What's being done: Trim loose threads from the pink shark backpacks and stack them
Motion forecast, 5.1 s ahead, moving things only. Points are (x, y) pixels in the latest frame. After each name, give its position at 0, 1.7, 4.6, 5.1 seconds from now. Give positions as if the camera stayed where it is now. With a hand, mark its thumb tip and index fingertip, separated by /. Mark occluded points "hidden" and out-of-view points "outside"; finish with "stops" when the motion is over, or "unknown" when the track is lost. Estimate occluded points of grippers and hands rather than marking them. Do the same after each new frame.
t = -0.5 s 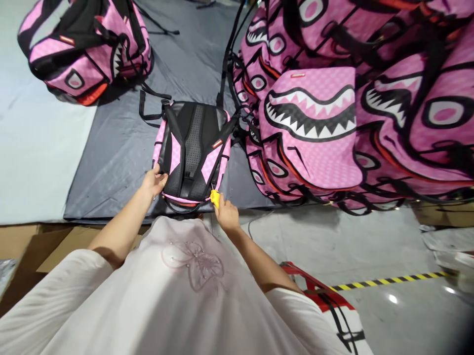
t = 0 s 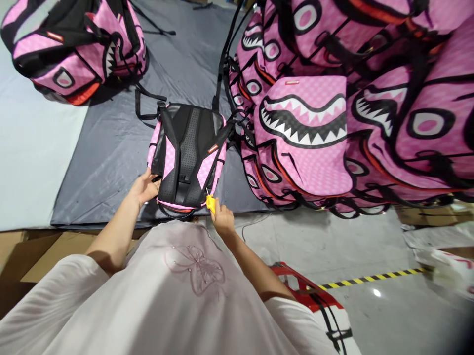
pink shark backpack: (188, 158) (189, 152) (208, 163) (205, 159)
left hand: (150, 169)/(158, 175) (157, 159)/(173, 162) (198, 156)/(204, 150) (212, 160)/(208, 164)

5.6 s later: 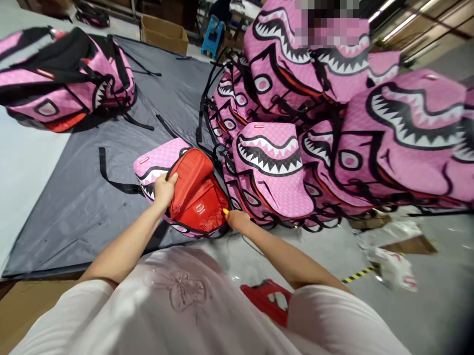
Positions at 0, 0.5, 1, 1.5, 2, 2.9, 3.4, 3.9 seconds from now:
pink shark backpack: (181, 187) (189, 190) (210, 188) (210, 188) (193, 186) (183, 193) stops
yellow thread trimming tool: (225, 212) (217, 213) (199, 210) (200, 208) (192, 218) (210, 187) (211, 189) (210, 193)
left hand: (177, 175)/(177, 177) (189, 178)/(189, 178) (197, 171)/(190, 168) (196, 171)/(188, 170) (165, 158)/(158, 156) (219, 228)/(212, 216) (204, 233)/(205, 231) (207, 238)/(207, 238)
right hand: (219, 214)/(224, 219) (210, 213)/(215, 220) (203, 203)/(196, 214) (201, 202)/(195, 212) (189, 210)/(192, 220) (198, 192)/(208, 190) (203, 196)/(206, 190) (192, 182)/(203, 183)

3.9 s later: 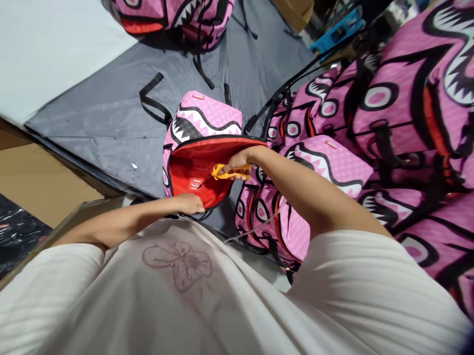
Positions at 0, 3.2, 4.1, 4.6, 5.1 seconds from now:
pink shark backpack: (206, 151) (402, 200) stops
pink shark backpack: (174, 18) (174, 18) outside (155, 27) (164, 97)
left hand: (197, 210)/(196, 211) (312, 215)/(323, 193) outside unknown

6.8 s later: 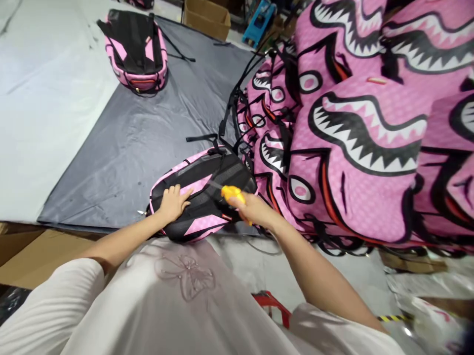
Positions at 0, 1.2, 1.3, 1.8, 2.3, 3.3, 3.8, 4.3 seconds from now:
pink shark backpack: (200, 195) (194, 181) (185, 179) (194, 176) (198, 174) (197, 170) stops
yellow thread trimming tool: (233, 196) (261, 219) (260, 216) (231, 234) (202, 226) (211, 225) (205, 233) (198, 241)
left hand: (188, 200)/(189, 187) (167, 190)/(171, 191) (172, 197)/(172, 187) (200, 196)/(199, 189) (155, 178)/(158, 181) (157, 171)/(174, 176) (166, 173)/(179, 176) (186, 211)/(190, 190)
right hand: (232, 194)/(234, 198) (253, 218)/(250, 229) (253, 214)/(248, 219) (227, 237)/(228, 238) (203, 234)/(209, 233) (209, 230)/(213, 229) unknown

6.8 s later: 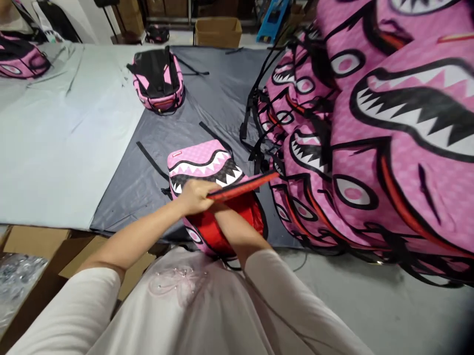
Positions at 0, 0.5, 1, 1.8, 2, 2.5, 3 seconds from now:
pink shark backpack: (215, 195) (207, 195) (202, 196) (214, 197) stops
yellow thread trimming tool: hidden (241, 212) (258, 235) (230, 228) (227, 228) (223, 222) (219, 226)
left hand: (218, 193)/(221, 194) (206, 185)/(204, 188) (191, 179)/(192, 184) (204, 176)/(200, 181) (208, 177)/(204, 182) (209, 179)/(204, 184) (208, 178)/(201, 184)

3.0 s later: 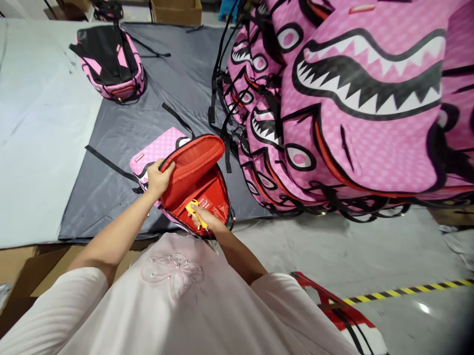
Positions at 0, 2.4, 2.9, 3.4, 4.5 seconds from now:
pink shark backpack: (184, 181) (176, 176) (179, 173) (173, 176) (174, 169)
yellow thread trimming tool: (196, 211) (205, 173) (201, 175) (206, 182) (190, 189)
left hand: (173, 166)/(168, 173) (194, 224)/(198, 224) (195, 219)/(189, 222) (177, 194)/(174, 180) (165, 186)/(167, 157)
right hand: (193, 203)/(192, 213) (200, 180)/(210, 178) (192, 181)/(204, 181) (199, 186)/(208, 186) (190, 184)/(183, 188)

